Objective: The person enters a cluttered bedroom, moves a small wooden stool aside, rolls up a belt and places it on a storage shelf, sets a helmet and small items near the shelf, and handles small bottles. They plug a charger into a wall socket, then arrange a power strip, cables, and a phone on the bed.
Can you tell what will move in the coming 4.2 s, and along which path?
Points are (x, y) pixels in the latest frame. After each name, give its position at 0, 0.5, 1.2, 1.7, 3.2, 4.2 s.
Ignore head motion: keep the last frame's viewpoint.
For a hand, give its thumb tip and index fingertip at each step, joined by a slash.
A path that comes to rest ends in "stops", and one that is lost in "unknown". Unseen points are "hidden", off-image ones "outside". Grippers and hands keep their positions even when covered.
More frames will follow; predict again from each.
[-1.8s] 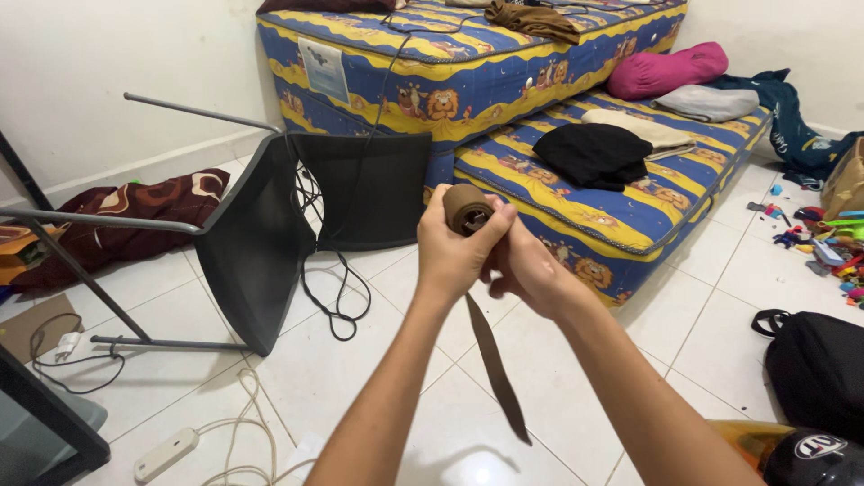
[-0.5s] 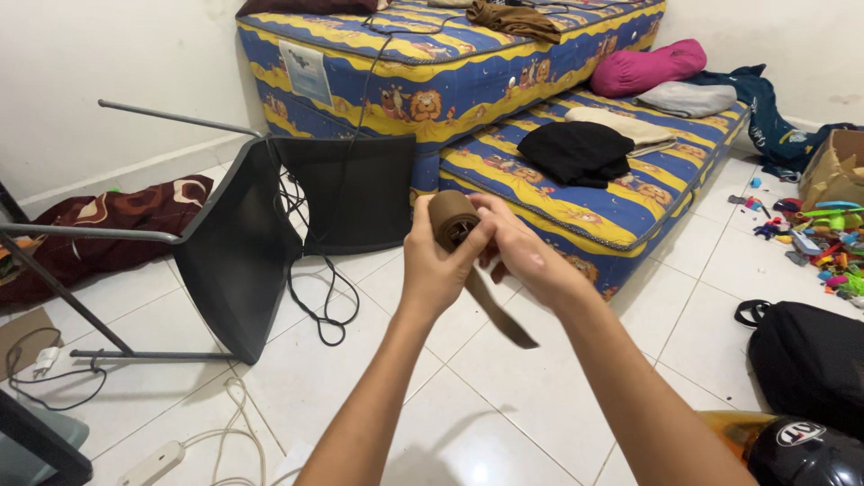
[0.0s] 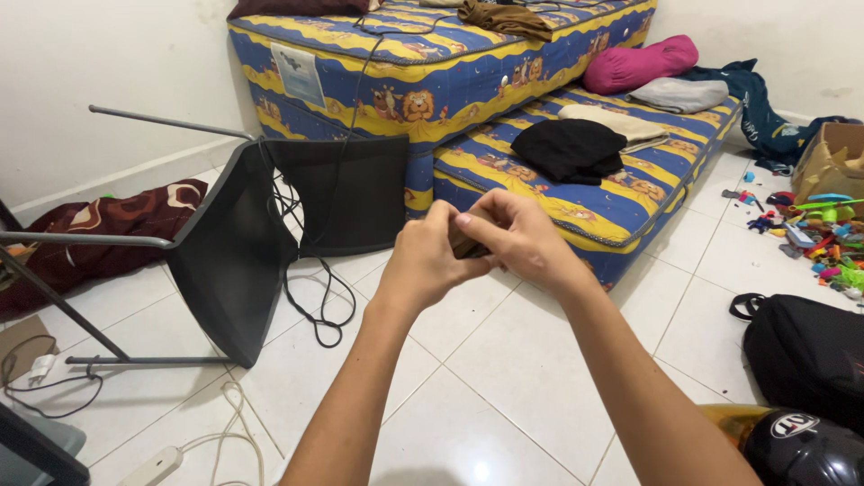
brown belt: (466, 239) (450, 215) (436, 227) (452, 238) (446, 212) (450, 217)
left hand: (497, 263)/(458, 227) (467, 208)/(448, 197) (478, 239)/(438, 221) (494, 261)/(452, 202) (484, 213)/(462, 198) (481, 229)/(448, 203)
right hand: (461, 217)/(465, 220) (483, 192)/(472, 196) (472, 203)/(463, 202) (457, 223)/(463, 228) (477, 195)/(437, 205) (476, 193)/(470, 207)

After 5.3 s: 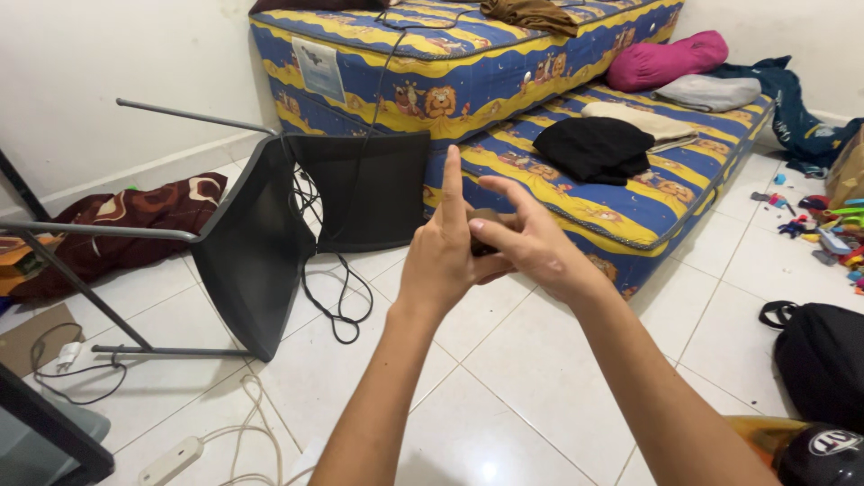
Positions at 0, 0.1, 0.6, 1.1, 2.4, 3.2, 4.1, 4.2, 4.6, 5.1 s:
brown belt: (489, 229) (488, 226) (504, 201) (460, 228) (771, 256) outside outside outside outside outside
left hand: (516, 257)/(443, 152) (526, 249)/(471, 163) (483, 205)/(477, 171) (422, 199)/(439, 195) (783, 270)/(764, 230) outside outside outside outside outside
right hand: (478, 222)/(477, 187) (490, 210)/(482, 174) (532, 176)/(493, 162) (490, 205)/(448, 220) (801, 242)/(769, 246) outside outside outside outside outside

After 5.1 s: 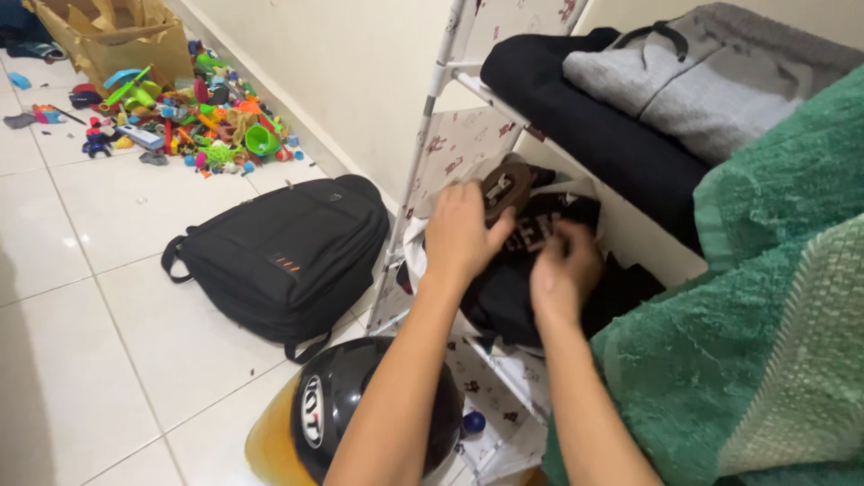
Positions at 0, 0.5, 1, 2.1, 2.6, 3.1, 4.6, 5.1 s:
brown belt: (504, 188) (453, 355) (380, 353) (414, 351) (412, 332) (405, 335) hidden (406, 330)
black helmet with orange visor: (358, 418) (358, 418) (382, 424) outside stops
left hand: (509, 213)/(478, 189) (466, 391)/(439, 360) (395, 379)/(362, 362) (421, 376)/(400, 349) (416, 353)/(390, 320) (400, 363)/(389, 338) outside outside
right hand: (553, 237)/(561, 221) (454, 362)/(470, 355) (451, 391)/(463, 382) (448, 337)/(446, 334) (435, 363)/(434, 330) (410, 352)/(409, 335) outside outside

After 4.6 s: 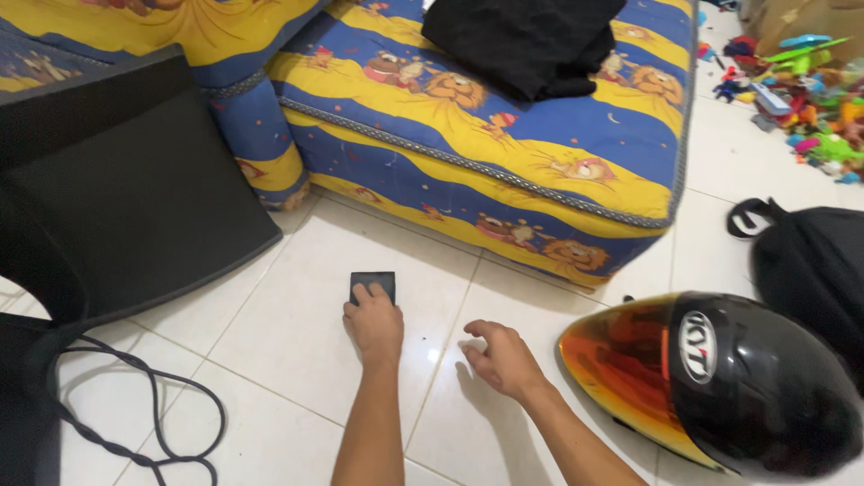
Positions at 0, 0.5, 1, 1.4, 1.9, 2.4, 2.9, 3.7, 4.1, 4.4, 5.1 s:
black wallet: (373, 286) (471, 340) outside outside outside outside outside outside outside outside hidden
left hand: (394, 309)/(374, 292) (444, 322)/(445, 304) outside outside outside outside outside outside outside outside outside
right hand: (465, 348)/(469, 331) (502, 348)/(509, 320) outside outside outside outside outside outside outside outside outside

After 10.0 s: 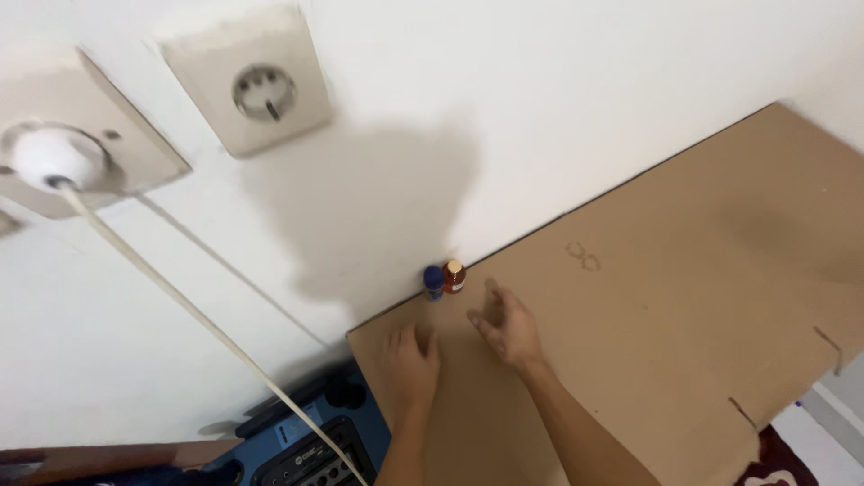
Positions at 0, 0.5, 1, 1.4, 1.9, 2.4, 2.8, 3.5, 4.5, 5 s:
left hand: (434, 338)/(414, 330) (520, 383)/(513, 372) outside unknown
right hand: (477, 317)/(498, 290) (710, 416)/(736, 386) outside unknown

